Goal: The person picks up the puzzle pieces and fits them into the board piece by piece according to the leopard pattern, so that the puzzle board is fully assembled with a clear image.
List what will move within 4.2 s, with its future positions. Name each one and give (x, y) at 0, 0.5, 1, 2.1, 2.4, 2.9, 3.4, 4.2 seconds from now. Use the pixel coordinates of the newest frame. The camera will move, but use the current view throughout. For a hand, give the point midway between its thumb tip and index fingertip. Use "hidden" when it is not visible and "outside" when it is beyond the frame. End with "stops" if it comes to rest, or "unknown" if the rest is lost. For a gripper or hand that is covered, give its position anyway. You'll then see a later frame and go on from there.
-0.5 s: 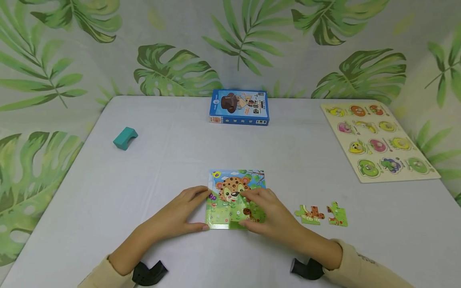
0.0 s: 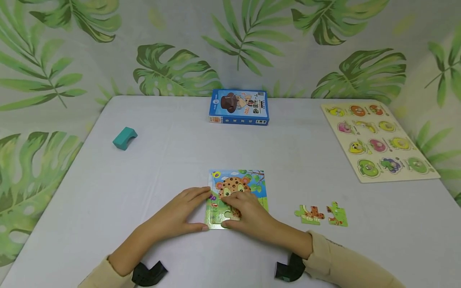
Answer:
leopard body puzzle piece: (310, 214) (310, 214) (310, 214) (310, 214) (310, 214) (310, 214) (306, 211) (239, 213)
left hand: (215, 209) (216, 219) (216, 220) unknown
right hand: (224, 211) (223, 211) (235, 210) (316, 206) (313, 208) (310, 213) (305, 210) (247, 215)

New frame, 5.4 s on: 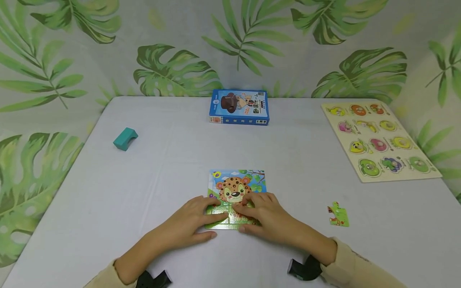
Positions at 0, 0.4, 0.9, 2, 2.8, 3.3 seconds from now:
green leopard tail puzzle piece: (339, 215) (339, 215) (339, 215) (339, 216) (325, 210) (270, 213)
right hand: (239, 216) (251, 210) (314, 199) (341, 214) (327, 208) (276, 210)

